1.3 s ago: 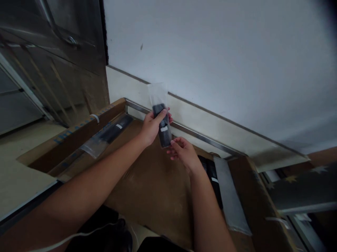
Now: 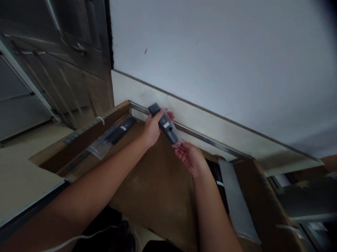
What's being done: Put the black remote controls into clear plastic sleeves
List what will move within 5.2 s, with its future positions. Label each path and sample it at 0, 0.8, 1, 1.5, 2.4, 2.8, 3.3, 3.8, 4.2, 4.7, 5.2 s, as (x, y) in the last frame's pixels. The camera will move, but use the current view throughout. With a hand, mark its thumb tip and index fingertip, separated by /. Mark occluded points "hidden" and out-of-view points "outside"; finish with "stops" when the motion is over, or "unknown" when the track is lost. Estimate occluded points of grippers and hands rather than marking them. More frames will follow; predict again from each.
black remote control: (164, 124) (159, 115) (157, 116) (159, 121) (135, 126) (129, 134) stops
clear plastic sleeve: (166, 125) (163, 121) (162, 123) (163, 132) (127, 138) (125, 140) stops
clear plastic sleeve: (237, 200) (237, 200) (237, 200) (237, 200) (237, 200) (237, 200) (237, 200) (239, 191) (224, 180) (190, 167) (173, 138)
left hand: (166, 108)/(168, 110) (162, 107)/(166, 110) (156, 105)/(162, 106) (158, 107)/(168, 110) (144, 138)/(139, 132) (185, 151)/(184, 152) (193, 150)/(196, 151) (198, 153)/(197, 151) (198, 155)/(198, 152) (194, 155)/(196, 139) (174, 123)/(183, 119)
right hand: (180, 142)/(181, 142) (183, 140)/(182, 139) (182, 140)/(181, 139) (182, 135)/(172, 141) (156, 148)/(155, 155) (186, 137)/(184, 149) (217, 154)/(219, 158) (216, 158)/(227, 163) (220, 150)/(219, 154) (211, 135)/(204, 138) (178, 149)/(180, 152)

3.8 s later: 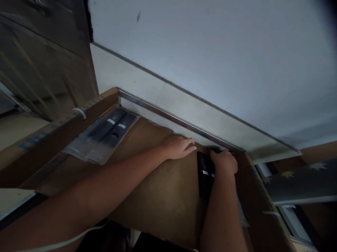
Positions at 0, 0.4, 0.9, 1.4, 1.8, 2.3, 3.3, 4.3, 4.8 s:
black remote control: (204, 174) (204, 174) (204, 174) (204, 174) (204, 174) (195, 172) (188, 169) (182, 157) (182, 153)
clear plastic sleeve: (232, 182) (221, 175) (192, 167) (174, 137) (173, 133) (171, 133) (157, 122) (164, 115) (173, 107)
left hand: (196, 148)/(194, 145) (196, 150)/(195, 146) (192, 151)/(195, 134) (173, 116)/(182, 113) (179, 121)/(181, 121) (177, 123)/(179, 122) (159, 106)/(162, 103) (171, 113)/(180, 111) (187, 130)/(190, 126)
right hand: (210, 151)/(219, 155) (217, 144)/(215, 148) (214, 131)/(204, 133) (177, 146)/(178, 149) (195, 144)/(202, 157) (182, 160)/(187, 161) (174, 151)/(174, 154) (175, 140)/(178, 139) (187, 136)/(185, 134)

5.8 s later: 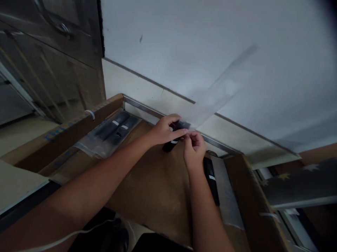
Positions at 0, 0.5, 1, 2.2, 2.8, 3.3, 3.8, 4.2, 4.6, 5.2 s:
black remote control: (175, 137) (175, 137) (176, 139) (161, 110) (169, 126) (170, 133) (133, 135) stops
clear plastic sleeve: (219, 91) (210, 102) (188, 123) (166, 117) (168, 137) (167, 143) (127, 142) stops
black remote control: (212, 180) (212, 180) (212, 180) (212, 180) (212, 180) (212, 180) (212, 180) (212, 180) (212, 180) (202, 176)
left hand: (188, 130)/(183, 130) (188, 133)/(185, 132) (192, 135)/(191, 133) (162, 98)/(166, 102) (175, 107)/(179, 118) (179, 120)/(178, 125) (146, 126)/(144, 120) (114, 159)/(122, 149) (101, 173)/(112, 163) (189, 152)/(192, 153)
right hand: (186, 134)/(186, 136) (181, 141)/(179, 142) (172, 153)/(173, 155) (189, 139)/(189, 138) (176, 141)/(171, 147) (164, 159)/(165, 161) (155, 166)/(153, 166) (155, 164)/(154, 164) (161, 155)/(161, 158) (193, 155)/(199, 157)

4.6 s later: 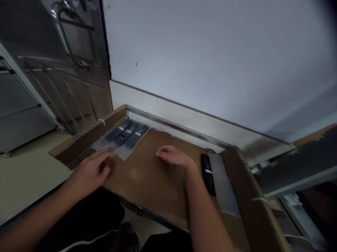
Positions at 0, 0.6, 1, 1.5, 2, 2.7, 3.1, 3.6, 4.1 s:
black remote control: (208, 174) (198, 170) (189, 156) (198, 171) (197, 169) (193, 168) (186, 154) (186, 152) (178, 139)
clear plastic sleeve: (223, 184) (223, 184) (190, 160) (189, 159) (191, 158) (187, 154) (175, 134) (163, 119) (155, 114)
left hand: (111, 165)/(119, 158) (185, 149)/(187, 149) (176, 134)/(176, 135) (175, 144)/(176, 140) (181, 140)/(181, 131) (178, 129)/(178, 134) (168, 119)/(168, 124) (167, 115)/(171, 116) (157, 104)/(161, 107)
right hand: (159, 152)/(160, 155) (190, 153)/(197, 155) (190, 136)/(194, 141) (188, 154)/(189, 154) (189, 149)/(189, 150) (184, 148)/(185, 149) (178, 137)/(180, 138) (186, 131)/(190, 132) (172, 137)/(177, 138)

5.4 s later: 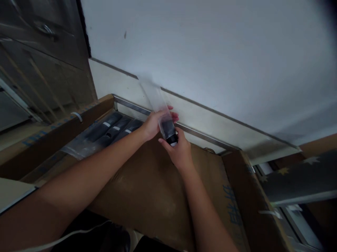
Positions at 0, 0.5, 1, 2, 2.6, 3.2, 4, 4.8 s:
black remote control: (171, 138) (168, 135) (165, 135) (161, 125) (152, 106) (151, 106) (157, 117) (135, 139)
clear plastic sleeve: (157, 105) (170, 86) (195, 88) (161, 113) (157, 110) (156, 117) (154, 127) (131, 148)
left hand: (169, 110)/(172, 109) (180, 121)/(185, 121) (182, 129)/(187, 125) (171, 108)/(175, 109) (162, 102)/(167, 102) (155, 96)/(161, 101) (167, 108)/(168, 120) (139, 141)/(136, 136)
right hand: (161, 140)/(172, 127) (175, 131)/(172, 127) (173, 136)/(171, 134) (166, 143)/(168, 143) (176, 135)/(174, 135) (171, 144)/(168, 143) (159, 161)/(157, 164) (160, 154)/(160, 157)

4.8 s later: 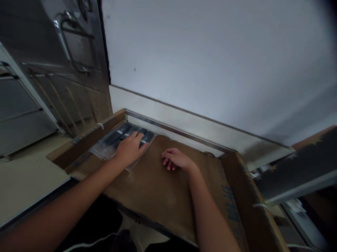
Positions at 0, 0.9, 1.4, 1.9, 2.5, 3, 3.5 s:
left hand: (145, 144)/(143, 140) (115, 166)/(112, 172) (115, 166)/(112, 172) (124, 223)/(130, 214) (133, 207)/(141, 196) (134, 205)/(140, 196) (133, 198)/(134, 199)
right hand: (163, 156)/(163, 158) (166, 179)/(166, 185) (168, 181)/(169, 184) (170, 185)/(169, 189) (171, 186)/(169, 191) stops

